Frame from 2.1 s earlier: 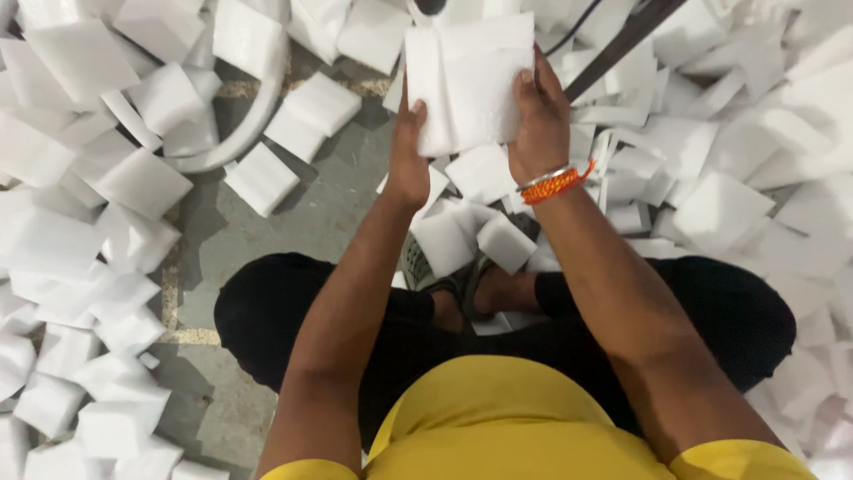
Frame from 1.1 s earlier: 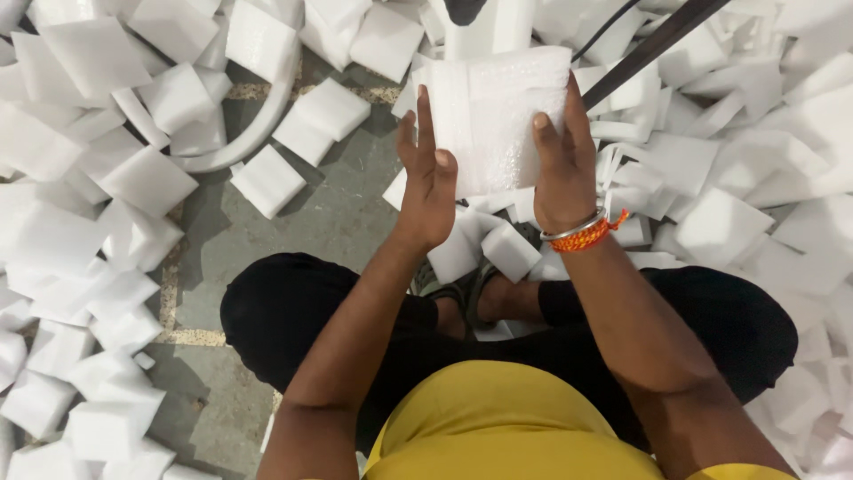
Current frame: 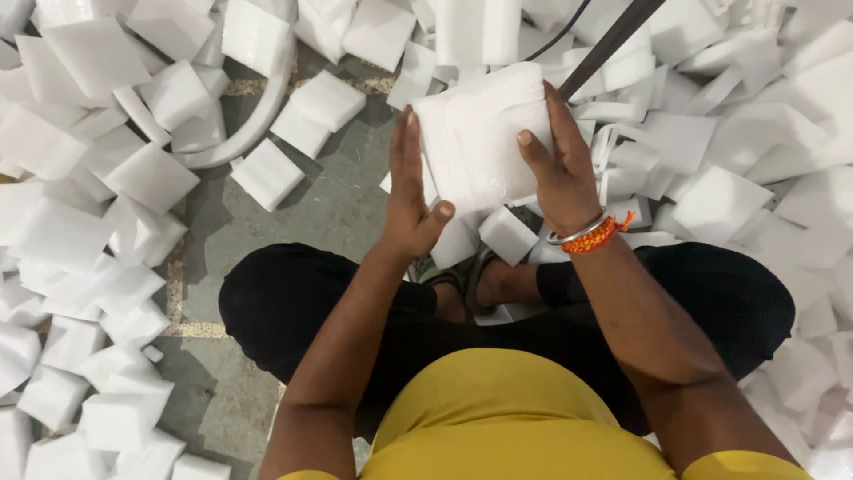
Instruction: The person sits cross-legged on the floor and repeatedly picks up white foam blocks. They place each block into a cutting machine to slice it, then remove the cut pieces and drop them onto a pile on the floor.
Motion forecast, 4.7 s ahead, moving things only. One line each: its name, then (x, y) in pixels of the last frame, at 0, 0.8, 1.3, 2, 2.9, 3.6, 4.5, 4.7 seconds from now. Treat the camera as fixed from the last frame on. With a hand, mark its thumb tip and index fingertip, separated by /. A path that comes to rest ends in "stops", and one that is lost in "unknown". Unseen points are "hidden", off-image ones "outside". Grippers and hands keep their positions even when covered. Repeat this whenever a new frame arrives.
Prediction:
white foam corner piece: (482, 136) (444, 90) (446, 9) (422, 84) (278, 134) hidden hidden hidden
L-shaped white foam piece: (477, 32) (477, 32) (477, 32) (477, 32) (477, 32) hidden (529, 15) (520, 0)
left hand: (451, 201)/(411, 118) (430, 130)/(364, 79) (387, 4)/outside (414, 148)/(366, 89) (240, 173)/(193, 162) (27, 387)/(55, 381) (388, 220)/(373, 191) (388, 224)/(373, 195)
right hand: (519, 135)/(536, 82) (501, 137)/(478, 119) (491, 36)/outside (479, 143)/(461, 137) (488, 188)/(481, 163) (485, 224)/(477, 200) (508, 43)/(555, 13) (500, 38)/(526, 17)

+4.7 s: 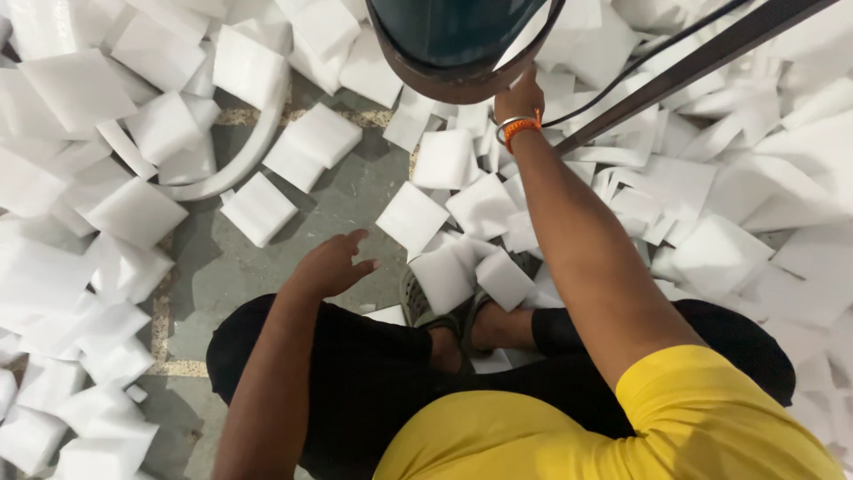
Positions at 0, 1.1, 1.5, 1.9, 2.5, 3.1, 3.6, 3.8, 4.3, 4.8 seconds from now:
L-shaped white foam piece: (522, 47) (425, 264) (462, 238) (546, 239) (569, 237) (522, 275) (523, 282) (525, 285) (518, 263) (504, 126)
flat white foam square: (443, 279) (443, 279) (443, 279) (443, 279) (472, 234) (450, 237) (457, 263) (460, 265) (457, 249) (435, 126)
L-shaped white foam piece: hidden (582, 272) (542, 328) (542, 328) (542, 328) hidden hidden hidden hidden hidden
left hand: (374, 265)/(362, 232) (422, 240)/(411, 215) (456, 238)/(431, 217) (455, 224)/(432, 208) (440, 226)/(431, 178) (417, 232)/(454, 222) (482, 285)/(440, 202) (487, 281)/(443, 205) (465, 249)/(441, 195) (427, 125)/(433, 90)
right hand: (500, 81)/(527, 61) (610, 224)/(603, 189) (552, 258)/(540, 211) (564, 234)/(586, 202) (597, 226)/(594, 179) (538, 273)/(565, 214) (544, 276)/(571, 219) (543, 277)/(571, 221) (548, 246)/(554, 206) (544, 123)/(534, 81)

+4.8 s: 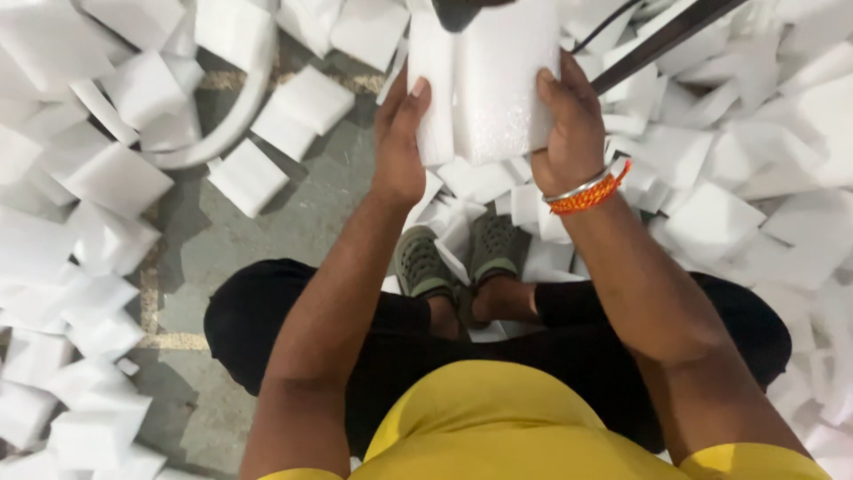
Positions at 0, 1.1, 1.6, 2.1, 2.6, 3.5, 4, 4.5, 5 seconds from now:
L-shaped white foam piece: (507, 83) (487, 155) (486, 186) (494, 183) (499, 156) (506, 19) (512, 117) (495, 155) (481, 177)
flat white foam square: (432, 87) (420, 165) (425, 195) (432, 192) (442, 162) (443, 19) (447, 127) (440, 171) (422, 193)
left hand: (421, 89)/(426, 52) (418, 194)/(394, 113) (431, 222)/(406, 152) (474, 250)/(408, 146) (445, 179)/(417, 125) (404, 11)/outside (443, 174)/(427, 99) (444, 211)/(420, 140) (430, 198)/(417, 159)
right hand: (545, 83)/(534, 38) (513, 146)/(532, 94) (511, 180)/(522, 138) (569, 169)/(548, 120) (529, 153)/(542, 114) outside (530, 111)/(544, 63) (513, 147)/(526, 104) (549, 167)/(561, 102)

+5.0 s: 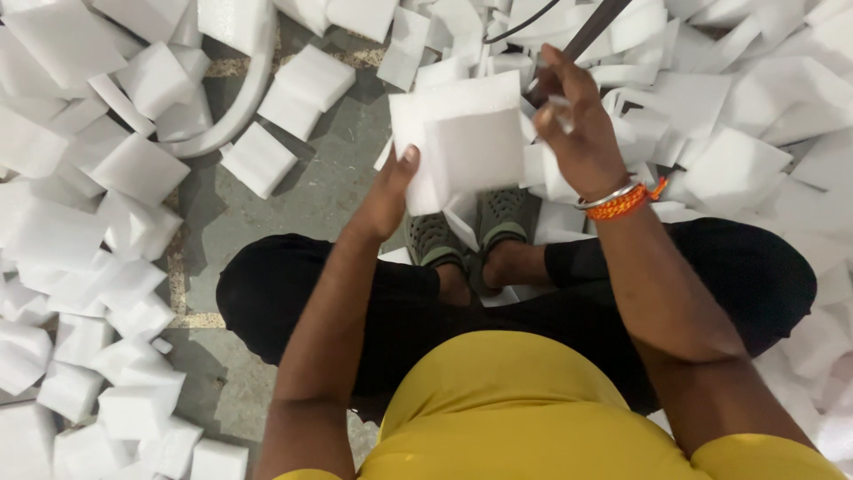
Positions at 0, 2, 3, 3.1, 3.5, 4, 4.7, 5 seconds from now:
L-shaped white foam piece: (473, 133) outside (308, 126) (206, 154) hidden hidden hidden hidden
flat white foam square: (413, 149) outside (257, 142) (158, 174) hidden hidden hidden hidden
flat white foam square: (416, 149) (416, 149) (416, 149) (416, 149) (416, 149) (416, 149) (416, 149) (440, 151)
L-shaped white foam piece: hidden (560, 155) (560, 155) (560, 155) (560, 155) (560, 155) (560, 155) (649, 144)
left hand: (421, 153)/(412, 124) (402, 1)/outside (261, 130)/(210, 130) (170, 173)/(127, 187) (31, 405)/(34, 415) (241, 178)/(224, 159) (432, 165)/(394, 127) (443, 162)/(410, 130)
right hand: (534, 110)/(546, 48) outside (455, 105)/(451, 95) (464, 126)/(461, 118) (476, 137)/(474, 136) (567, 117)/(566, 111) (566, 155)/(598, 138) (581, 167)/(610, 131)

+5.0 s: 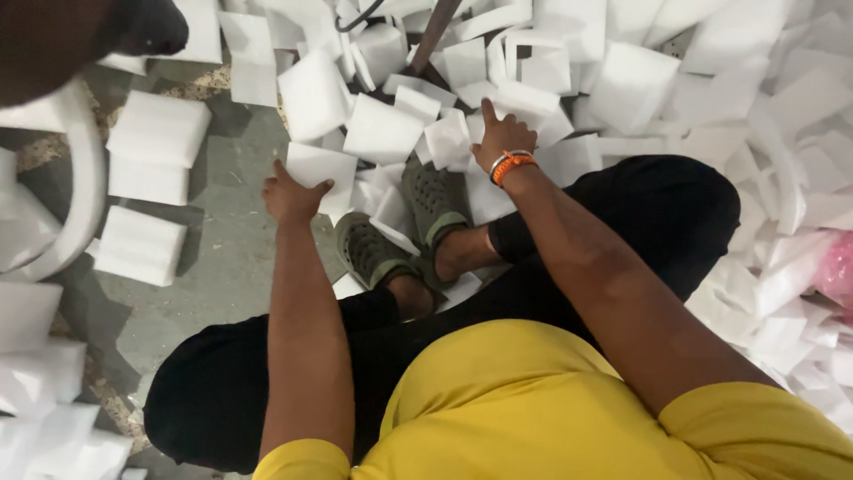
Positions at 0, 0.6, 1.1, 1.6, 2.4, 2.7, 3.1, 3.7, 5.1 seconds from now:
flat white foam square: (321, 176) (325, 170) (339, 180) (268, 175) (311, 214) (278, 239) (267, 236) (165, 110) (226, 194)
L-shaped white foam piece: (529, 109) (559, 89) (549, 95) (335, 176) (366, 198) (345, 219) (332, 223) (235, 72) (278, 160)
left hand: (330, 187)/(277, 164) (327, 179)/(298, 172) (335, 182)/(309, 173) (302, 192)/(260, 171) (296, 228)/(255, 174) (323, 262)/(249, 182) (319, 240)/(237, 171) (156, 115)/(184, 63) (221, 185)/(177, 132)
right hand: (472, 148)/(488, 98) (497, 124)/(526, 97) (504, 135)/(504, 94) (415, 209)/(390, 125) (413, 184)/(411, 117) (377, 217)/(385, 120) (379, 210)/(381, 124) (275, 33)/outside (301, 121)/(295, 48)

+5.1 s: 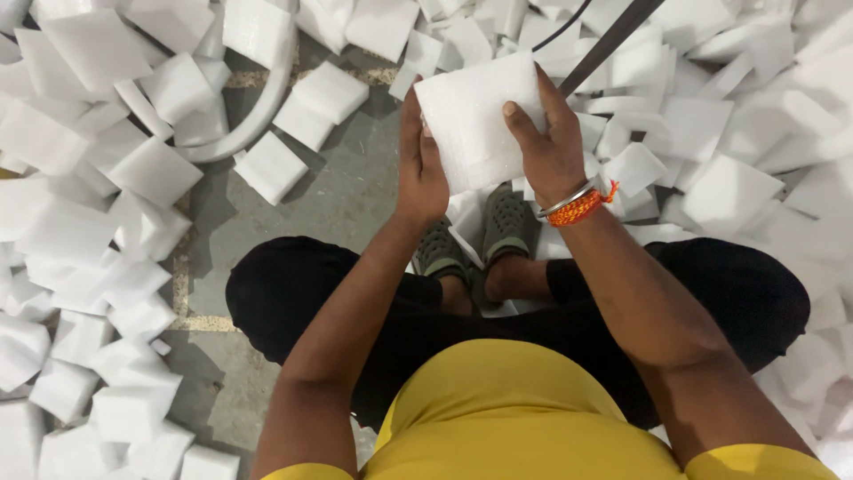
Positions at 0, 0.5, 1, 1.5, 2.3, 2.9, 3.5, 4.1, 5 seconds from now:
flat white foam square: (431, 133) (445, 162) (445, 147) (434, 96) (431, 38) (453, 116) (431, 117) (410, 74) (426, 104)
L-shaped white foam piece: (488, 120) (500, 147) (509, 141) (497, 92) (503, 33) (509, 106) (481, 128) (484, 93) (501, 123)
left hand: (428, 128)/(416, 84) (465, 215)/(419, 128) (455, 154)/(418, 107) (423, 93)/(421, 60) (405, 30)/outside (449, 132)/(428, 75) (429, 154)/(421, 135) (431, 105)/(407, 69) (431, 170)/(424, 107)
right hand: (506, 106)/(523, 60) (523, 122)/(513, 103) (521, 138)/(542, 82) (511, 85)/(533, 27) (521, 10)/outside (523, 99)/(525, 59) (518, 138)/(565, 63) (518, 63)/(503, 40) (522, 92)/(507, 73)

